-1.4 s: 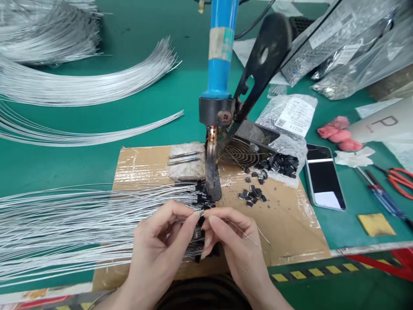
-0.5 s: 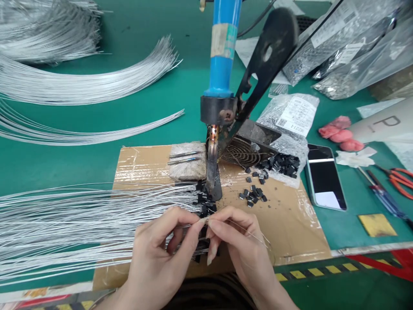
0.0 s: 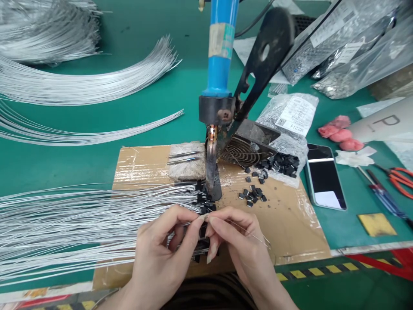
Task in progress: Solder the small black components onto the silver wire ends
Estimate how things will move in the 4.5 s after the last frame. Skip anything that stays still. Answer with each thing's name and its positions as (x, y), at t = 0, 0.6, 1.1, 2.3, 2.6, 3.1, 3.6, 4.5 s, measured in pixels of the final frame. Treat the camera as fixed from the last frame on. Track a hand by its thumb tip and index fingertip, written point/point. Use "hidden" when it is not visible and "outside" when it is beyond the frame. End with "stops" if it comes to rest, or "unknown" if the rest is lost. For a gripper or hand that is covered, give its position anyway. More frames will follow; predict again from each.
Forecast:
thin solder wire: (250, 235) (248, 237) (270, 234) (259, 233) (255, 233) (255, 244) (256, 245) (252, 234)
silver wire: (184, 225) (184, 224) (182, 220) (182, 223) (183, 222) (184, 220) (184, 211) (185, 198)
small black component: hidden hidden hidden (212, 209) (208, 215) (209, 214) (206, 206) (207, 194)
left hand: (197, 219)/(200, 230) (199, 219)/(203, 230) (199, 215)/(200, 223) (198, 217)/(201, 225) (203, 215)/(203, 229) (202, 214)/(205, 224) (202, 203)/(202, 214) (203, 192)/(203, 201)
right hand: (212, 220)/(207, 225) (215, 218)/(210, 222) (234, 204)/(230, 200) (215, 209)/(214, 210) (210, 213)/(209, 213) (226, 208)/(212, 209) (234, 212)/(237, 232) (226, 206)/(231, 220)

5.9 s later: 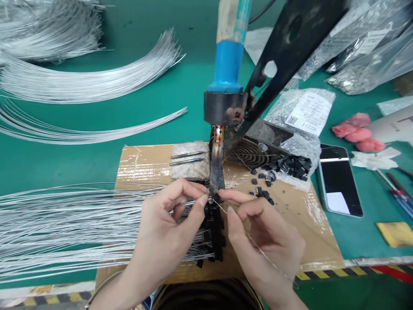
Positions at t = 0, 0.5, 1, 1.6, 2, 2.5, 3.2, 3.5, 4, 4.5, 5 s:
thin solder wire: (259, 249) (259, 250) (258, 251) (257, 251) (256, 252) (255, 254) (253, 254) (252, 253) (252, 254) (251, 249) (313, 233)
left hand: (206, 198)/(206, 207) (207, 198)/(207, 208) (205, 199)/(205, 208) (205, 199)/(206, 209) (206, 200)/(207, 208) (204, 199)/(206, 210) (204, 200)/(207, 211) (205, 200)/(208, 210) (204, 202)/(207, 213) (201, 200)/(205, 210) (145, 149)/(143, 148)
right hand: (229, 213)/(233, 227) (228, 213)/(233, 228) (226, 214)/(230, 227) (224, 215)/(229, 227) (224, 215)/(228, 226) (224, 215)/(227, 225) (226, 212)/(227, 227) (226, 211)/(226, 224) (225, 213)/(225, 224) (222, 215)/(224, 229) (283, 196)/(287, 203)

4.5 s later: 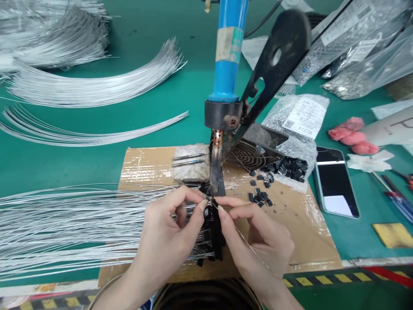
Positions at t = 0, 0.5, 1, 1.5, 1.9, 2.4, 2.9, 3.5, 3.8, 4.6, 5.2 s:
thin solder wire: (249, 246) (310, 232) (311, 233) (309, 234) (309, 235) (310, 234) (284, 273) (242, 264) (246, 262) (253, 244) (254, 242)
silver wire: hidden hidden (103, 136) (87, 145) (99, 147) (51, 167) (66, 201) (109, 223) (179, 232) (182, 226) (185, 229)
left hand: (202, 199)/(205, 209) (149, 151)/(146, 150) (151, 123)/(149, 126) (143, 128)/(142, 132) (165, 139)/(165, 143) (139, 139)/(138, 144) (158, 245)/(147, 254) (195, 239)/(201, 236) (208, 230)/(201, 247) (201, 220)/(199, 234) (201, 223)/(199, 240)
right hand: (222, 214)/(224, 227) (281, 196)/(285, 203) (280, 192)/(284, 200) (279, 193)/(283, 202) (277, 194)/(282, 202) (280, 195)/(283, 204) (244, 235)/(232, 248) (213, 234)/(211, 250) (216, 228)/(216, 244) (212, 224)/(205, 224) (214, 226)/(210, 232)

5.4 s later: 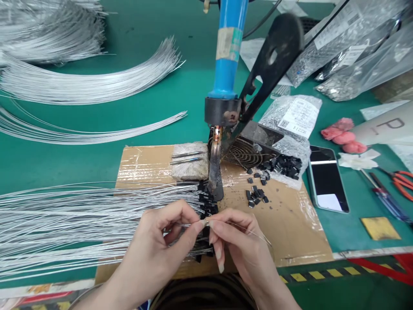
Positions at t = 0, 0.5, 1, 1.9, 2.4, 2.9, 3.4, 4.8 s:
thin solder wire: (252, 235) (249, 234) (250, 234) (250, 236) (250, 237) (250, 237) (250, 233) (291, 244)
silver wire: (184, 226) (184, 223) (184, 223) (184, 221) (184, 221) (184, 222) (185, 223) (183, 216)
left hand: (200, 220)/(197, 237) (201, 216)/(201, 231) (199, 217)/(201, 231) (201, 214)/(201, 226) (202, 214)/(201, 227) (200, 216)/(201, 227) (199, 219)/(202, 229) (196, 212)/(199, 215)
right hand: (213, 221)/(209, 230) (214, 217)/(208, 223) (216, 217)/(209, 222) (217, 216)/(209, 215) (215, 219)/(209, 216) (214, 220)/(210, 222) (216, 217)/(212, 223) (255, 205)/(256, 203)

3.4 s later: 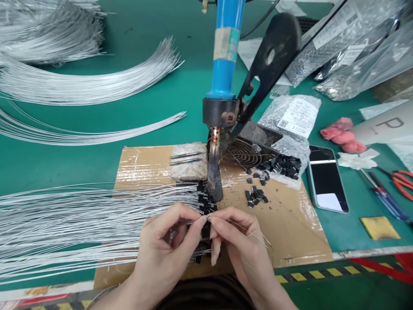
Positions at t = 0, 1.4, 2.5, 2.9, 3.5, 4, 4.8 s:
thin solder wire: (249, 234) (291, 245) (270, 231) (258, 232) (258, 232) (253, 232) (251, 241)
silver wire: (184, 224) (183, 218) (183, 215) (185, 219) (185, 218) (186, 211) (185, 201)
small black component: hidden (251, 202) (226, 209) (210, 212) (210, 212) (210, 207) (207, 197)
left hand: (198, 220)/(202, 231) (195, 213)/(198, 216) (196, 210)/(197, 217) (203, 216)/(207, 222) (207, 214)/(208, 223) (205, 206)/(208, 214) (204, 197)/(204, 204)
right hand: (215, 218)/(211, 224) (255, 205)/(255, 204) (227, 204)/(226, 204) (213, 208)/(212, 208) (214, 208)/(213, 209) (242, 206)/(225, 191) (227, 210)/(231, 229)

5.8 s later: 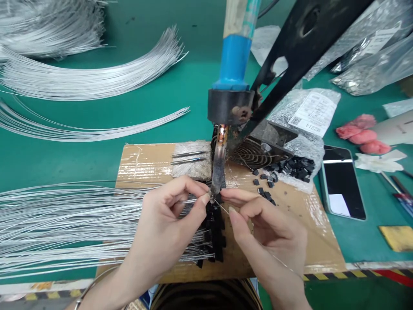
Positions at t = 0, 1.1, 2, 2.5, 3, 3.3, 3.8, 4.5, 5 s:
thin solder wire: (266, 250) (263, 254) (263, 256) (263, 256) (261, 256) (259, 258) (255, 262) stops
right hand: (232, 210)/(237, 234) (229, 212)/(233, 234) (228, 213)/(231, 230) (228, 213)/(232, 232) (227, 217)/(229, 233) (227, 216)/(227, 231) (228, 216)/(227, 233) (228, 215)/(224, 230) (226, 213)/(224, 228)

